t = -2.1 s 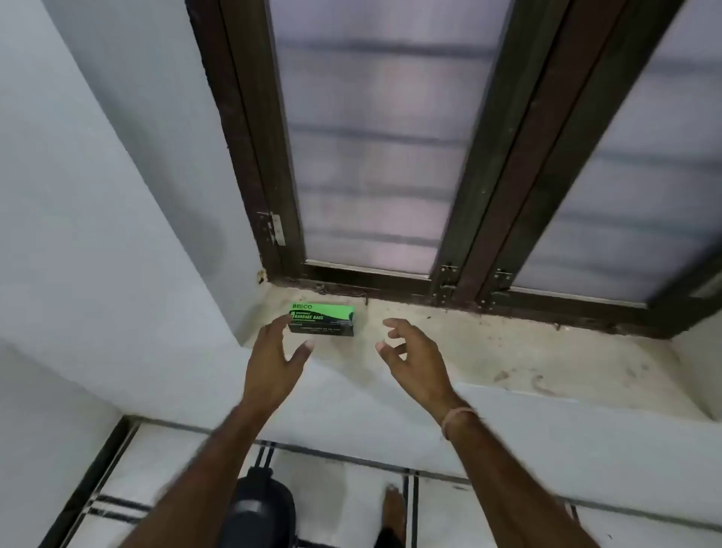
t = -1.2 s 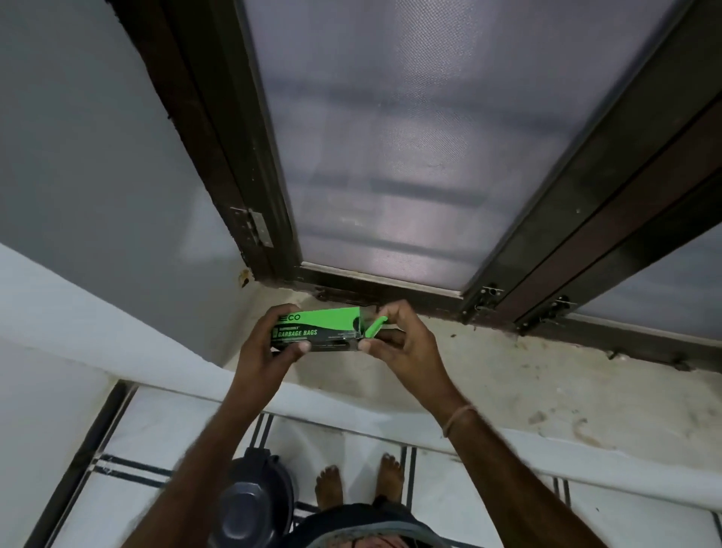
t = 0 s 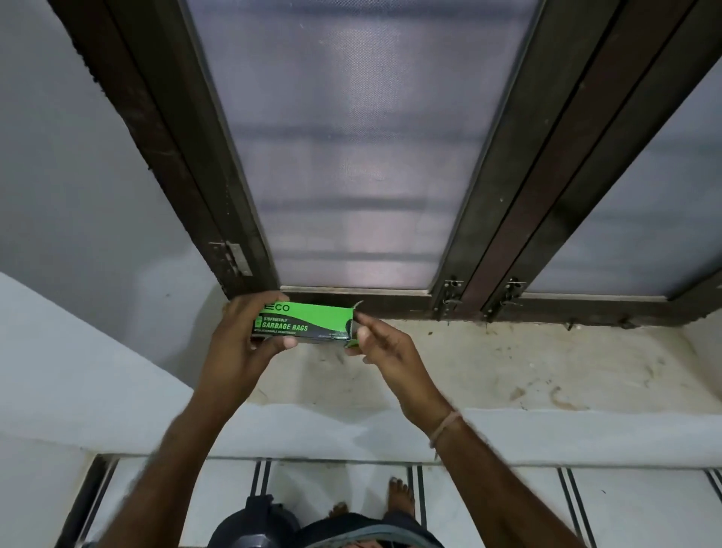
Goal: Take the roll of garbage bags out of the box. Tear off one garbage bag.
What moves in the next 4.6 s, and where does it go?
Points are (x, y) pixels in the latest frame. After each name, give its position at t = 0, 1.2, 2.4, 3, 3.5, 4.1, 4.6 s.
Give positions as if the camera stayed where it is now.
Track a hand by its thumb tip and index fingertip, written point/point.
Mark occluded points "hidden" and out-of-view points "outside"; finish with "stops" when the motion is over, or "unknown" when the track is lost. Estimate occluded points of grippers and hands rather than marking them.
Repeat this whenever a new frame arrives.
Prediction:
green and black garbage bag box: (305, 321) (296, 343) stops
roll of black garbage bags: hidden (354, 339) (384, 387) (401, 384) (395, 392) (391, 401) (389, 404)
single black garbage bag: hidden hidden (418, 371) (432, 370) (430, 373) (430, 384) (427, 385)
left hand: (295, 338)/(287, 300) (347, 320)/(342, 311) (385, 343)/(399, 343) (380, 342)/(413, 342) (370, 354)/(408, 352) (371, 359)/(402, 359) (369, 361)/(400, 361)
right hand: (360, 328)/(354, 311) (372, 341)/(369, 336) (420, 325)/(409, 338) (430, 323)/(414, 336) (430, 339)/(418, 344) (422, 349)/(416, 351) (418, 349)/(411, 357)

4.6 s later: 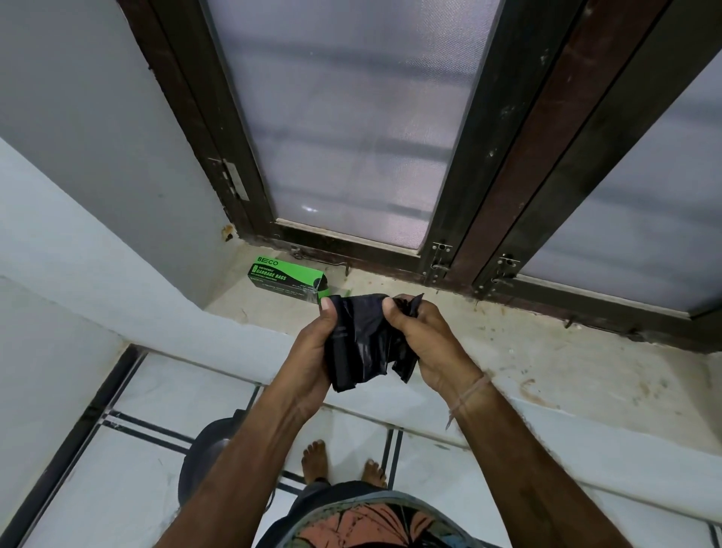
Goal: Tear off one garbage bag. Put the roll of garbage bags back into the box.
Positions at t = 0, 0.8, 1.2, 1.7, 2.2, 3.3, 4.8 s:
roll of black garbage bags: (340, 343) (335, 346) (343, 349) (343, 349) (308, 337) (358, 293) (351, 294)
single black garbage bag: (381, 336) (384, 340) (385, 347) (381, 349) (406, 336) (374, 357) (363, 349)
left hand: (327, 298)/(364, 308) (321, 303)/(361, 314) (333, 305)/(367, 317) (324, 307)/(352, 321) (283, 298)/(311, 311) (294, 310)/(301, 273) (292, 308)/(294, 270)
right hand: (382, 300)/(373, 306) (382, 310)/(377, 319) (364, 316)/(366, 332) (379, 306)/(376, 321) (403, 293)/(392, 309) (372, 297)/(368, 290) (358, 293)/(353, 281)

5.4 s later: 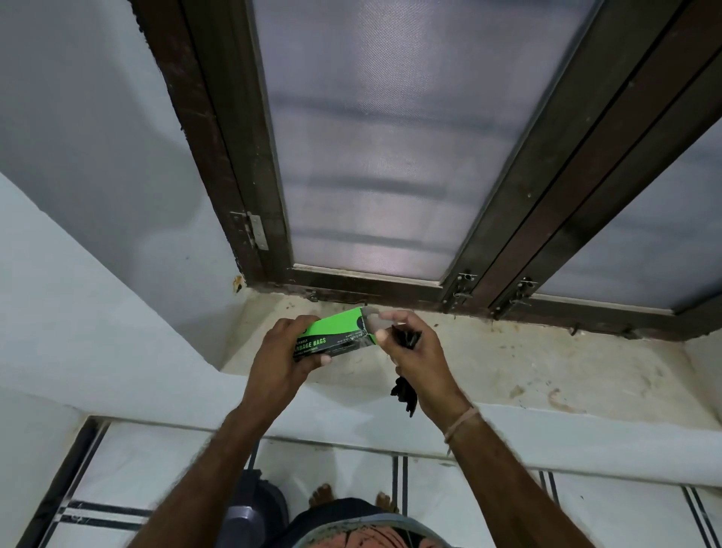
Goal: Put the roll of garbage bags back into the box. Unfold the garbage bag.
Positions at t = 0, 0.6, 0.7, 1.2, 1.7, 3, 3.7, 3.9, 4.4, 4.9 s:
green and black garbage bag box: (329, 334) (328, 335) (327, 336) (325, 341) (321, 347) (309, 339) stops
single black garbage bag: (405, 386) (407, 392) (407, 389) (405, 382) (395, 381) (365, 386) (348, 493) outside outside outside
left hand: (330, 356)/(320, 321) (329, 359)/(321, 322) (328, 358)/(319, 322) (321, 363)/(320, 325) (318, 366)/(318, 329) (358, 364)/(352, 366) (306, 474)/(320, 468) (307, 538)/(324, 544) outside outside
right hand: (380, 333)/(380, 319) (378, 336)/(371, 320) (381, 331)/(379, 314) (376, 333)/(372, 322) (365, 336)/(371, 340) (375, 337)/(347, 345) (387, 437)/(377, 456) (384, 499)/(382, 526) outside outside

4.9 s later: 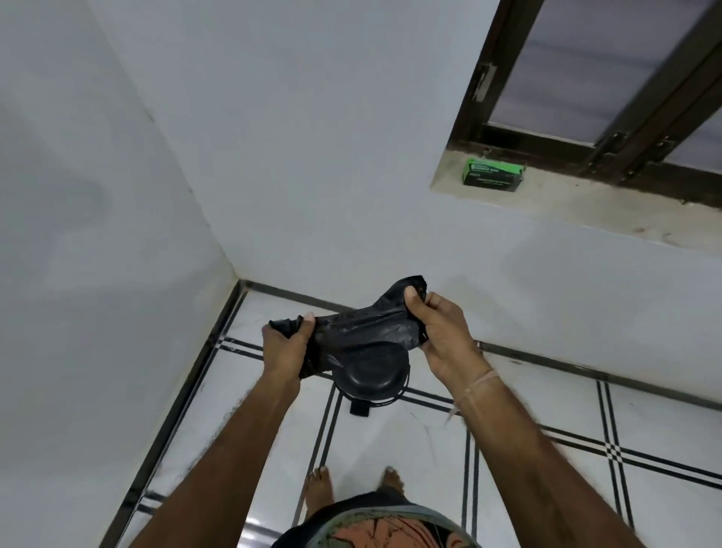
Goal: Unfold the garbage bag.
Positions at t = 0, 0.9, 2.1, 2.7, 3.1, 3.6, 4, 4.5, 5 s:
single black garbage bag: (361, 330) (393, 367) (426, 405) (412, 349) (423, 369) (429, 357) (431, 356) (415, 337) (403, 350)
left hand: (312, 311)/(295, 325) (385, 308)/(373, 304) (422, 321)/(421, 326) (369, 327)/(383, 335) (371, 324)/(394, 345) (428, 332)/(424, 334) (423, 322)/(432, 333) (381, 314)/(395, 324) (354, 306)/(380, 324)
right hand: (403, 292)/(402, 300) (421, 323)/(421, 332) (432, 321)/(412, 327) (458, 321)/(446, 321) (476, 289)/(467, 317) (454, 290)/(461, 293) (433, 323)/(432, 333) (451, 321)/(451, 320) (442, 318)/(434, 328)

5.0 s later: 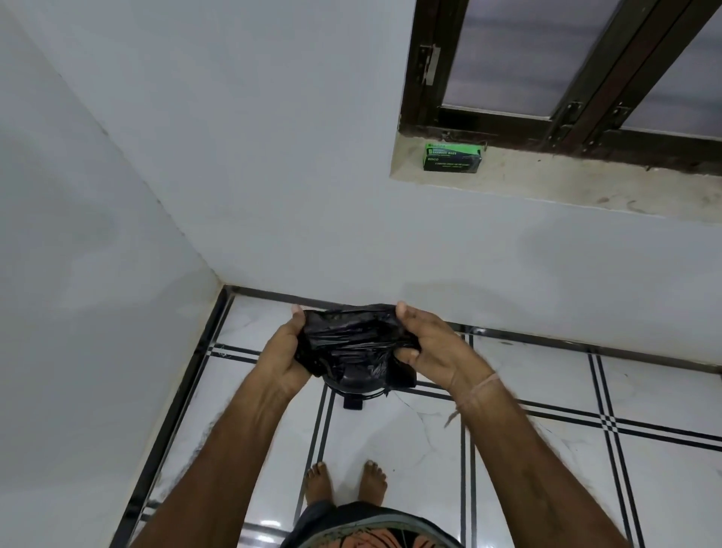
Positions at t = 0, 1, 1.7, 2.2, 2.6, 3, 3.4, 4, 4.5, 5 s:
single black garbage bag: (355, 341) (357, 353) (358, 357) (324, 307) (307, 304) (295, 248) (306, 327) (271, 356) (276, 327) (324, 337)
left hand: (304, 302)/(333, 318) (302, 314)/(337, 326) (316, 342)/(319, 349) (267, 303)/(271, 282) (248, 291)/(253, 273) (254, 255)/(247, 228) (258, 312)/(251, 291) (225, 329)/(229, 309) (230, 325)/(227, 294) (297, 348)/(290, 324)
right hand: (391, 306)/(384, 317) (391, 324)/(379, 317) (413, 310)/(396, 305) (372, 248)/(355, 267) (354, 251)/(339, 287) (350, 214)/(334, 210) (326, 270)/(316, 287) (315, 283)/(311, 294) (328, 272)/(310, 286) (362, 306)/(350, 311)

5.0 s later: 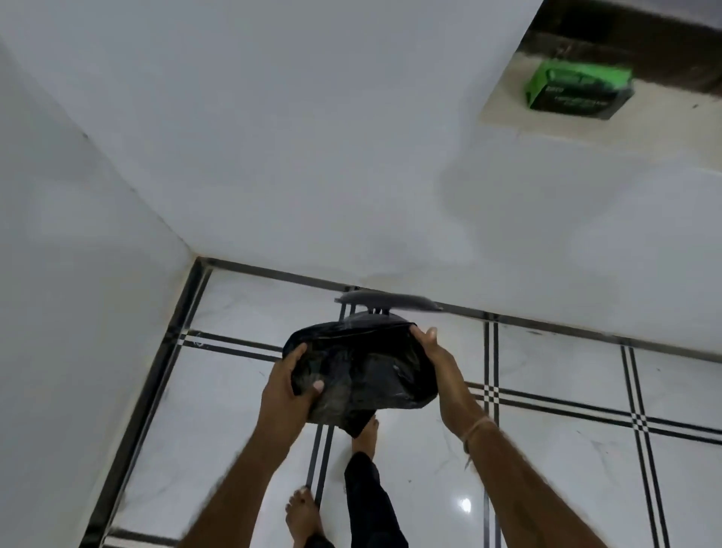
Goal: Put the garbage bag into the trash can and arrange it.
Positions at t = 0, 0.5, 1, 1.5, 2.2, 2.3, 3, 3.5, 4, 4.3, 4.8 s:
single black garbage bag: (361, 371) (365, 354) (374, 355) (375, 346) (377, 354) stops
left hand: (318, 385)/(306, 345) (341, 364)/(328, 331) (331, 333)/(334, 324) (334, 329)/(337, 328) (325, 347)/(330, 357) (332, 351)/(333, 359) (330, 360)/(336, 367) (334, 381)/(339, 383) (337, 374)/(342, 379) (334, 364)/(338, 369) (332, 346)/(329, 351)
right hand: (426, 329)/(400, 330) (390, 326)/(377, 339) (414, 325)/(410, 322) (421, 318)/(407, 341) (425, 347)/(419, 354) (420, 356)/(419, 354) (417, 386)/(421, 393) (412, 400)/(403, 402) (423, 392)/(408, 392) (424, 380)/(414, 382) (427, 361)/(426, 369)

